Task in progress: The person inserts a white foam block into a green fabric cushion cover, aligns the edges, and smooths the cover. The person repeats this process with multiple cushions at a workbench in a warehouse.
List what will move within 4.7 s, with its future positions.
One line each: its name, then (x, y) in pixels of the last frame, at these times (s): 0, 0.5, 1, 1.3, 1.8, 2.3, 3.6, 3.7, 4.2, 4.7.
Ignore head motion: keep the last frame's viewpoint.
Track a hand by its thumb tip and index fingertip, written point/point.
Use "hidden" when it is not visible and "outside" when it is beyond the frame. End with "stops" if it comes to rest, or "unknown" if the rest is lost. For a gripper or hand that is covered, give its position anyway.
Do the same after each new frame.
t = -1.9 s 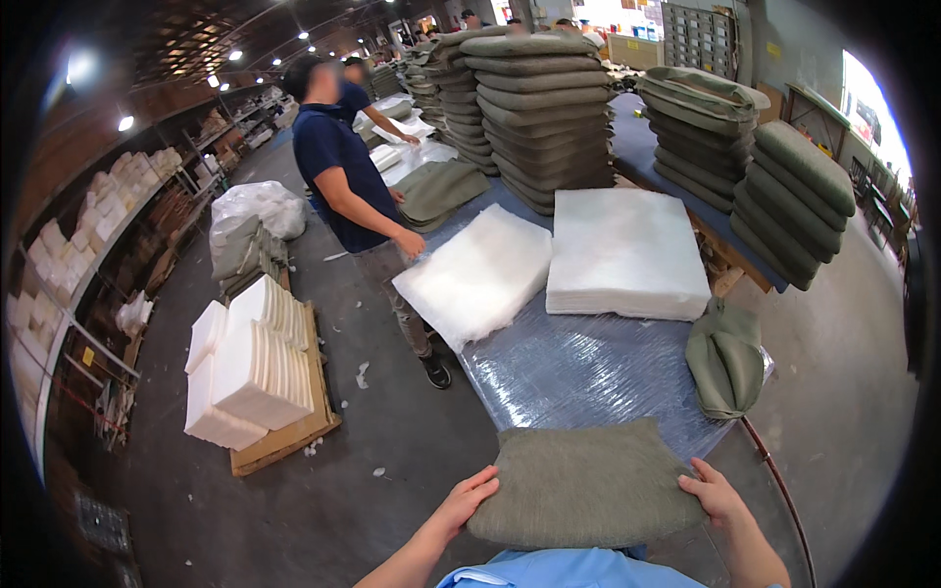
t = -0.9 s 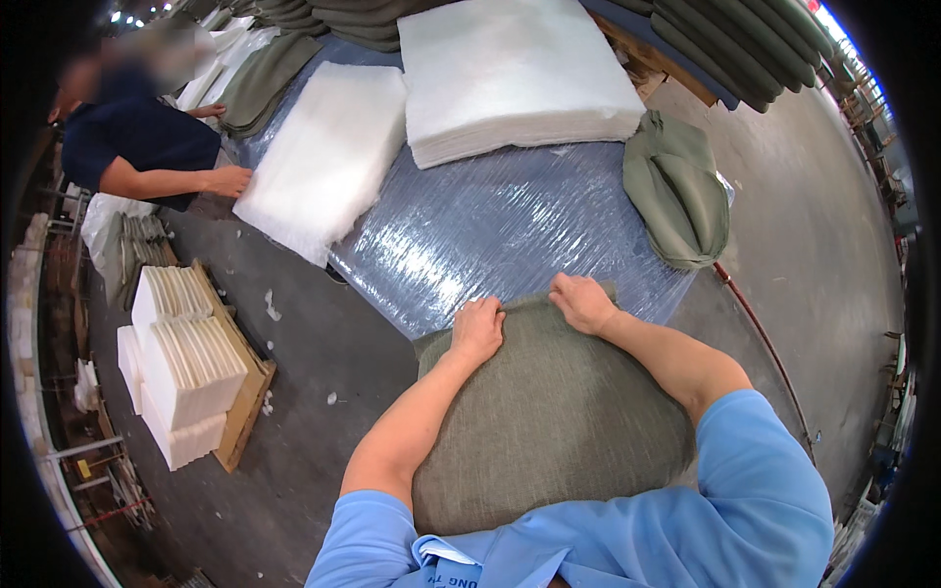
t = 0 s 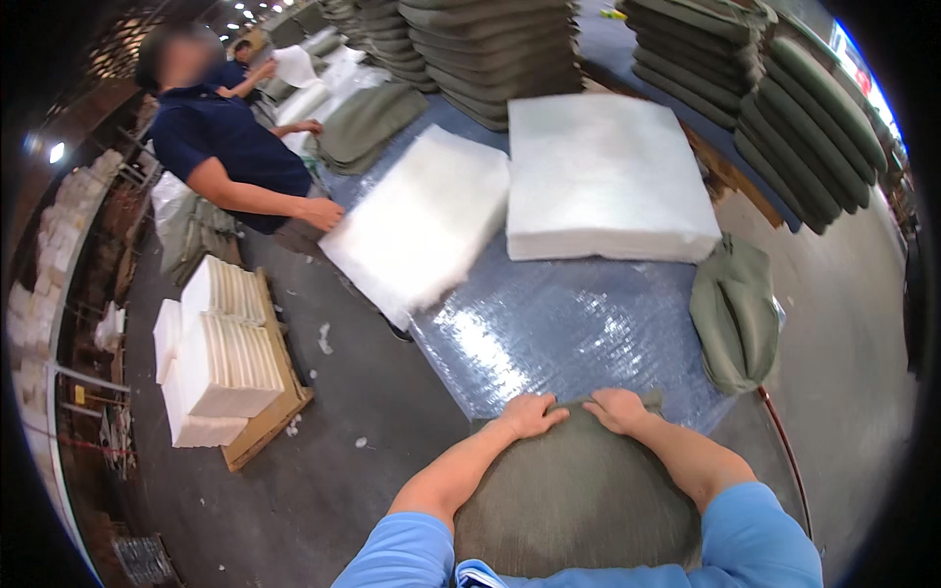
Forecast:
left hand: (563, 411)/(549, 410) (558, 408)/(545, 409) (492, 533)/(470, 500) (508, 498)/(469, 486) (510, 447)/(478, 464) (507, 432)/(481, 448) (512, 440)/(492, 452) (511, 436)/(494, 448) (503, 508)/(471, 497) (502, 440)/(487, 461)
right hand: (585, 405)/(596, 404) (600, 401)/(607, 397) (673, 509)/(684, 473) (648, 481)/(675, 461) (633, 432)/(661, 433) (632, 413)/(663, 420) (631, 425)/(657, 428) (633, 418)/(658, 421) (657, 486)/(680, 460) (637, 420)/(660, 429)

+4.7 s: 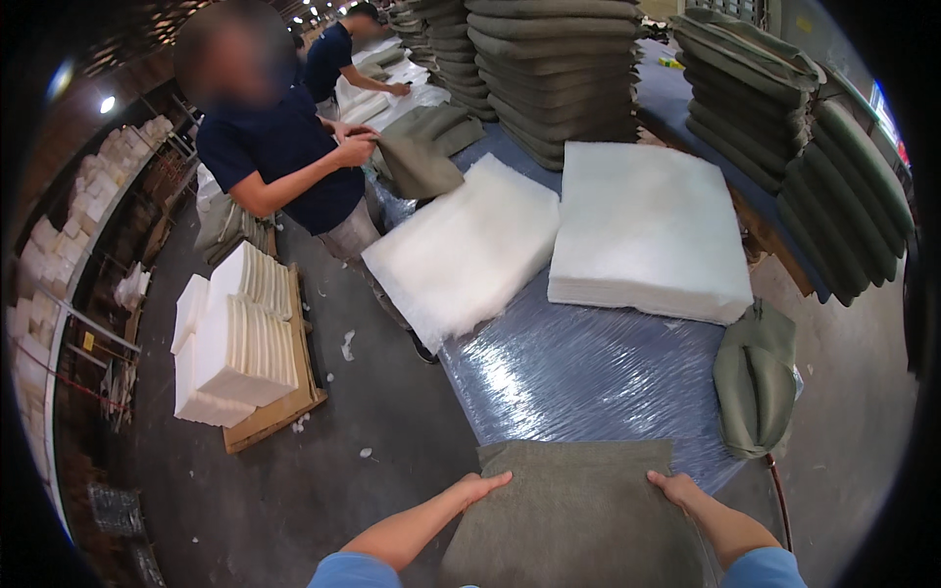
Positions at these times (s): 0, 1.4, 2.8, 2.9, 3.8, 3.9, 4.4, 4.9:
green fabric-covered cushion: (576, 523) (653, 453) (648, 426) (654, 430) (622, 392) (657, 407) (692, 404) (701, 426)
left hand: (515, 471)/(493, 489) (681, 339)/(656, 284) (635, 263)/(649, 280) (645, 265)/(660, 285) (612, 214)/(622, 241) (611, 209)/(620, 235) (652, 222)/(652, 251) (675, 328)/(670, 329)
right hand: (647, 473)/(667, 486) (658, 485)/(709, 405) (664, 234)/(661, 260) (668, 230)/(667, 256) (677, 555)/(714, 494) (628, 587)/(707, 516) (690, 518)/(754, 478) (692, 560)/(752, 525)

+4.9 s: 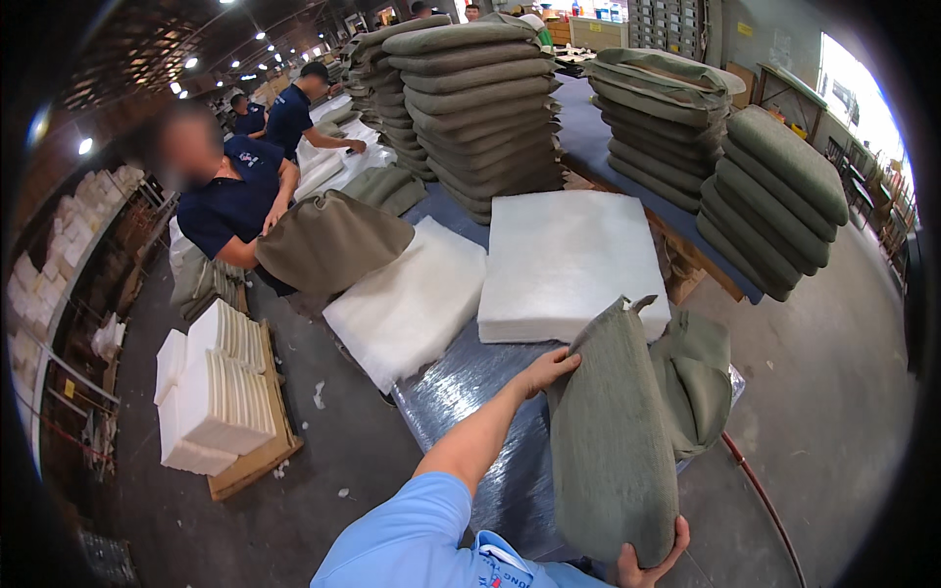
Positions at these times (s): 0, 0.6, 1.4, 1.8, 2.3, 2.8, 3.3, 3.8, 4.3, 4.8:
green fabric-covered cushion: (613, 434) (558, 518) (542, 559) (534, 569) (530, 575) (529, 562) (529, 561) (520, 551) (536, 510) (529, 498)
left hand: (584, 353)/(586, 354) (581, 439)/(555, 441) (537, 495)/(532, 488) (536, 488)/(532, 483) (520, 483)/(514, 478) (446, 527)/(445, 499) (461, 498)/(464, 511) (407, 516)/(436, 522) (412, 469)/(448, 476) (419, 470)/(428, 462)
right hand: (620, 549)/(679, 515) outside/(633, 558) (633, 553)/(631, 546) (554, 495)/(560, 479) (557, 484)/(561, 483) (588, 540)/(582, 527) (590, 503)/(585, 500) (670, 527)/(634, 534) (662, 481)/(630, 490) (664, 479)/(636, 474)

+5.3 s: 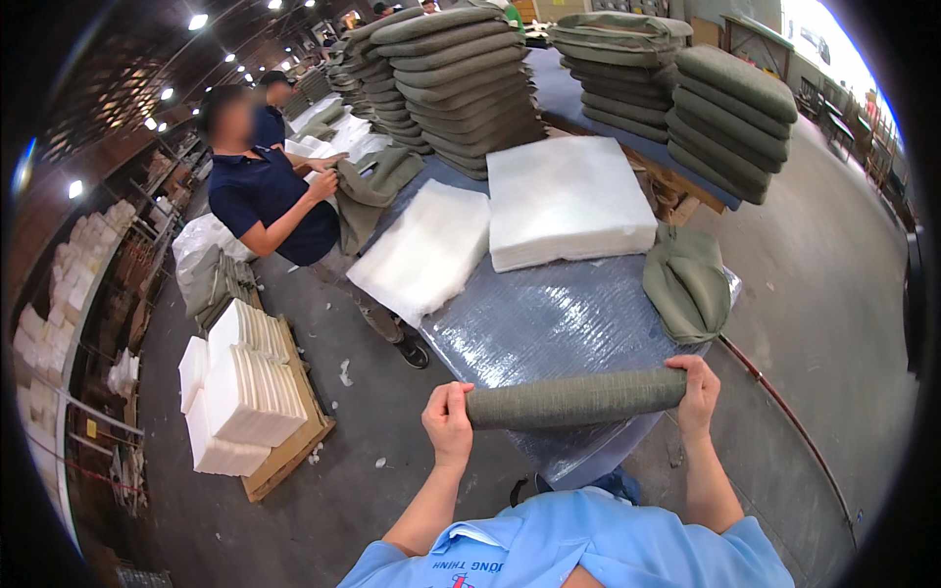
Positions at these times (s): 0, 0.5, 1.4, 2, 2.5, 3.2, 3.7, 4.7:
green fabric-covered cushion: (575, 400) (577, 412) (572, 437) (572, 434) (576, 456) (571, 465) (569, 466) (560, 440)
left hand: (452, 385)/(468, 390) (459, 404)/(472, 410) (462, 457)/(481, 452) (475, 442)/(489, 429) (517, 427)/(481, 427) (513, 412)/(490, 432) (512, 410)/(491, 431) (480, 391)/(496, 399)
right hand: (701, 360)/(676, 367) (697, 380)/(678, 388) (697, 434)/(680, 443) (710, 422)/(681, 433) (638, 430)/(655, 411) (626, 404)/(648, 416) (631, 402)/(653, 413) (631, 380)/(641, 395)

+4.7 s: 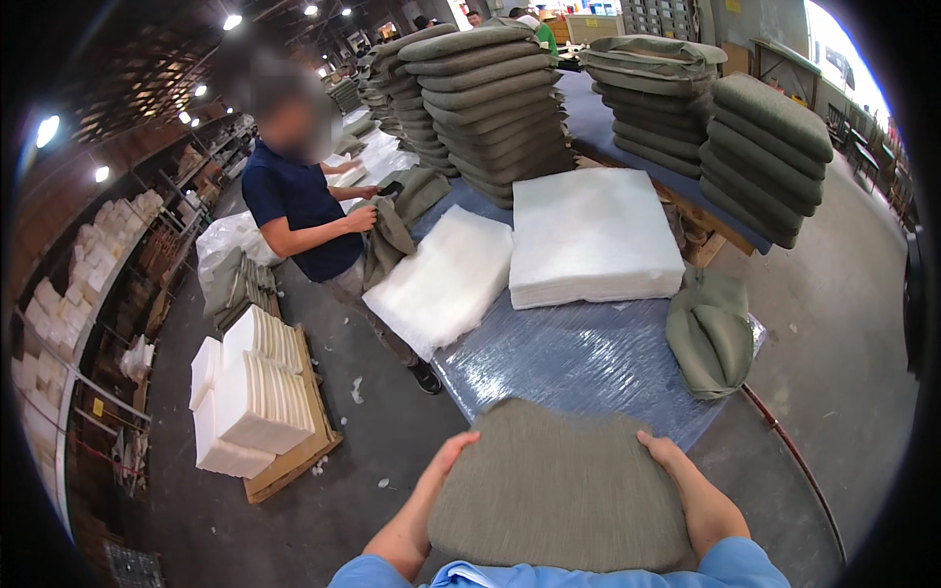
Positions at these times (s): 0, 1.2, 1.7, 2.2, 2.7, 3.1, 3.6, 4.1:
green fabric-covered cushion: (559, 490) (611, 404) (612, 399) (609, 393) (603, 400) (604, 403) (601, 393) (603, 393)
left hand: (480, 437)/(497, 445) (613, 280)/(582, 269) (604, 251)/(622, 275) (599, 266)/(608, 275) (596, 276)/(606, 282) (596, 276)/(604, 283) (582, 265)/(586, 274) (590, 252)/(586, 267)
right hand: (637, 432)/(647, 445) (632, 248)/(628, 239) (650, 246)/(642, 260) (652, 260)/(635, 282) (625, 240)/(627, 275) (611, 241)/(622, 274) (611, 268)/(601, 279) (614, 269)/(602, 280)

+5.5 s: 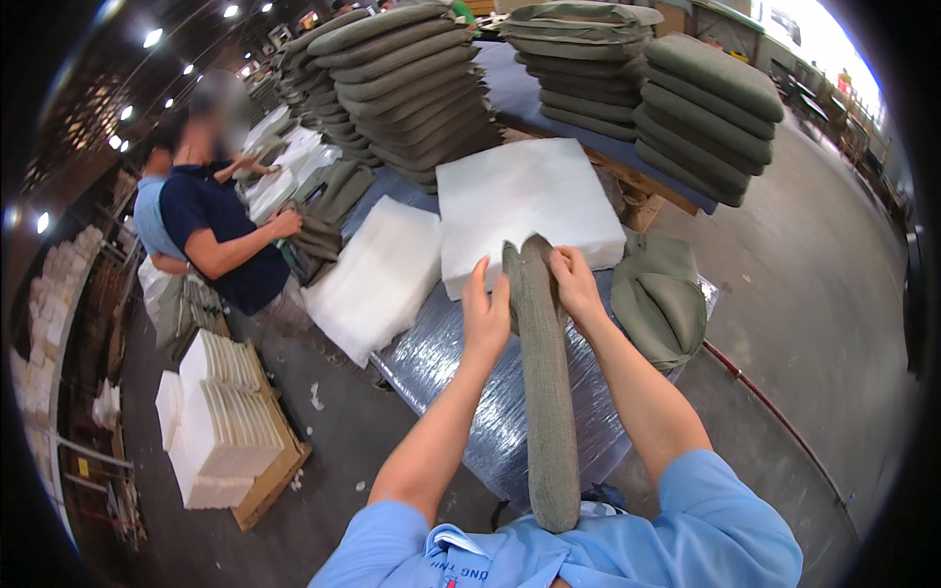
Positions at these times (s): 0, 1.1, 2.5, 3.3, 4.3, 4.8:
green fabric-covered cushion: (545, 382) (552, 346) (538, 340) (569, 345) (577, 340) (566, 344)
left hand: (506, 286)/(495, 266) (519, 280)/(535, 268) (551, 412)/(511, 365) (556, 289)/(566, 274) (562, 243)/(560, 231) (552, 306)/(553, 300)
right hand: (553, 255)/(552, 256) (535, 399)/(588, 339) (570, 308)/(565, 288) (616, 282)/(593, 264) (605, 245)/(597, 234) (561, 205)/(550, 220)

